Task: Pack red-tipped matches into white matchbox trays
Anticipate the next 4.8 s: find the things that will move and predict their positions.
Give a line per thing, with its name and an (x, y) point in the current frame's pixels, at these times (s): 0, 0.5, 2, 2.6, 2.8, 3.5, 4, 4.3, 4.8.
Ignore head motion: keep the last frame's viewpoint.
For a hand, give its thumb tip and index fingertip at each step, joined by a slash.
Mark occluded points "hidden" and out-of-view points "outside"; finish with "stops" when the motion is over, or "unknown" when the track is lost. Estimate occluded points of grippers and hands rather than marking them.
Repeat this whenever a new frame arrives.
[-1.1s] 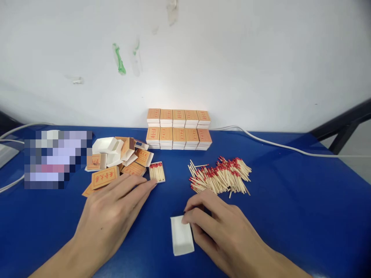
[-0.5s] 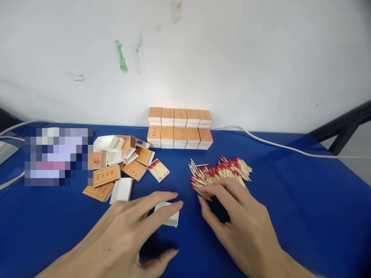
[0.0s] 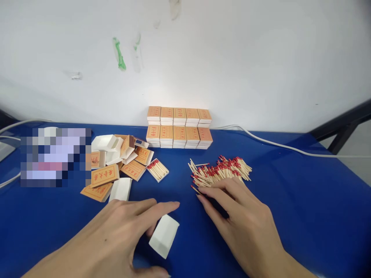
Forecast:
white matchbox tray: (164, 236) (171, 230) stops
red-tipped match: (198, 192) (186, 207) (186, 210) stops
red-tipped match: hidden hidden hidden hidden hidden (197, 191) (192, 197) (188, 203) (190, 205)
left hand: (160, 264)/(178, 204) (160, 237)/(175, 219) (167, 234)/(166, 221) (168, 233)/(168, 221) (168, 235)/(167, 223) (166, 239)/(169, 218) (167, 238)/(169, 221) stops
right hand: (208, 194)/(199, 192) (194, 204)/(197, 211) (198, 201)/(198, 207) (195, 202)/(199, 204) (189, 200)/(190, 196) (207, 192)/(206, 197) (203, 198)/(205, 209) (197, 204)/(201, 218) (200, 201)/(203, 215)

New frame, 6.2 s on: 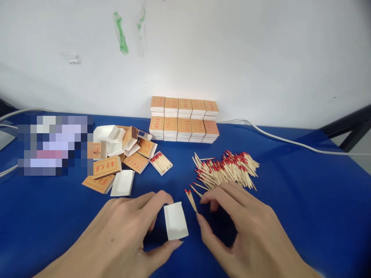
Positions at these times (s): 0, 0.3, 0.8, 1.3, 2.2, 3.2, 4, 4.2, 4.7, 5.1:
red-tipped match: (191, 201) (190, 200) (190, 200) (189, 198) (185, 198) (187, 194) (188, 199) stops
red-tipped match: (193, 200) (193, 200) (192, 198) (192, 196) (194, 190) (193, 194) (191, 199) stops
left hand: (170, 229)/(171, 216) (170, 228)/(172, 214) (170, 227)/(171, 214) (169, 230)/(173, 208) stops
right hand: (203, 210)/(203, 211) (208, 213)/(205, 212) (206, 206)/(203, 211) (200, 203)/(203, 211) (202, 198)/(202, 209) (196, 196)/(198, 204) (207, 193)/(207, 195) (209, 194)/(211, 203) (196, 195)/(206, 208) (197, 195)/(203, 207)

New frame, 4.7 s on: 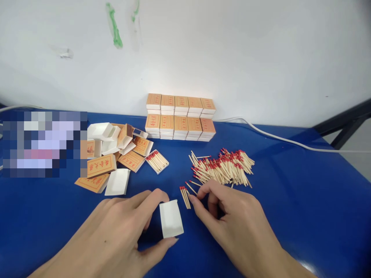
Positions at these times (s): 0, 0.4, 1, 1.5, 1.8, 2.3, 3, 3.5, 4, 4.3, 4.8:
red-tipped match: (191, 188) (191, 188) (192, 188) (190, 194) (190, 195) (192, 191) (192, 197) stops
red-tipped match: hidden hidden hidden hidden hidden hidden (203, 181) (200, 180) (193, 190) (191, 190) (189, 198)
right hand: (192, 193)/(202, 205) (193, 194)/(198, 204) (200, 192)/(199, 198) (198, 198)/(196, 202) (197, 194)/(196, 200) (201, 188)/(200, 197) (212, 179)/(206, 184) (215, 180)/(208, 186) (200, 191)/(206, 203) (198, 193)/(199, 199) (214, 182)/(206, 185)

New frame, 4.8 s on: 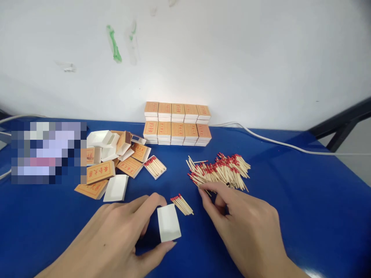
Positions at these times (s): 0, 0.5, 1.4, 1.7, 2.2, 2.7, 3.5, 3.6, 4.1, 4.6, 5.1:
red-tipped match: (198, 185) (195, 189) (188, 197) (187, 199) (186, 201) hidden hidden hidden hidden hidden hidden
red-tipped match: hidden hidden (195, 188) (195, 188) (194, 190) (187, 202) (187, 202) hidden hidden hidden hidden
red-tipped match: hidden hidden hidden hidden hidden hidden (191, 190) (186, 198) stops
right hand: (211, 187)/(203, 190) (204, 186)/(202, 194) (193, 195)/(197, 205) (193, 196)/(193, 206) (204, 186)/(202, 192) (197, 192)/(196, 199) (202, 192)/(198, 197) (197, 199)/(196, 209) (192, 209)/(192, 217) (194, 205)/(193, 215) (200, 205)/(192, 214)

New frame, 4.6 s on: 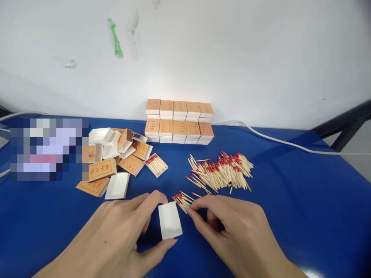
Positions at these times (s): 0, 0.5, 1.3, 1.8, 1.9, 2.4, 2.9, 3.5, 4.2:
red-tipped match: hidden hidden (193, 182) (193, 182) (193, 182) (193, 182) (194, 182) (190, 194) (191, 197)
right hand: (196, 204)/(195, 214) (202, 204)/(194, 213) (197, 195)/(195, 202) (196, 197)/(195, 201) (201, 195)/(199, 196) (203, 190)/(202, 199) (202, 186)/(196, 183) (201, 194)/(198, 201) (210, 183)/(210, 192)

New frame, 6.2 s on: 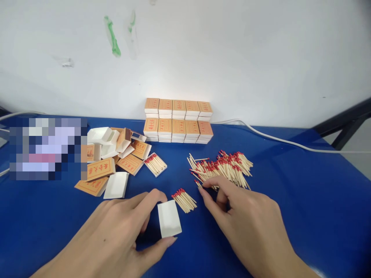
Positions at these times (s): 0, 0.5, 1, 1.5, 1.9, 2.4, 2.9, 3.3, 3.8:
red-tipped match: (199, 185) (192, 191) (192, 192) (192, 192) (191, 196) (191, 196) hidden hidden hidden
red-tipped match: hidden hidden hidden hidden hidden (197, 182) (190, 192) (192, 194) (192, 194)
right hand: (209, 184)/(208, 190) (197, 186)/(200, 197) (197, 189)/(198, 199) (201, 190)/(199, 198) (199, 187)/(198, 196) (207, 182)/(198, 182) (202, 188)/(196, 194) (208, 184)/(204, 188) (209, 180)/(209, 187)

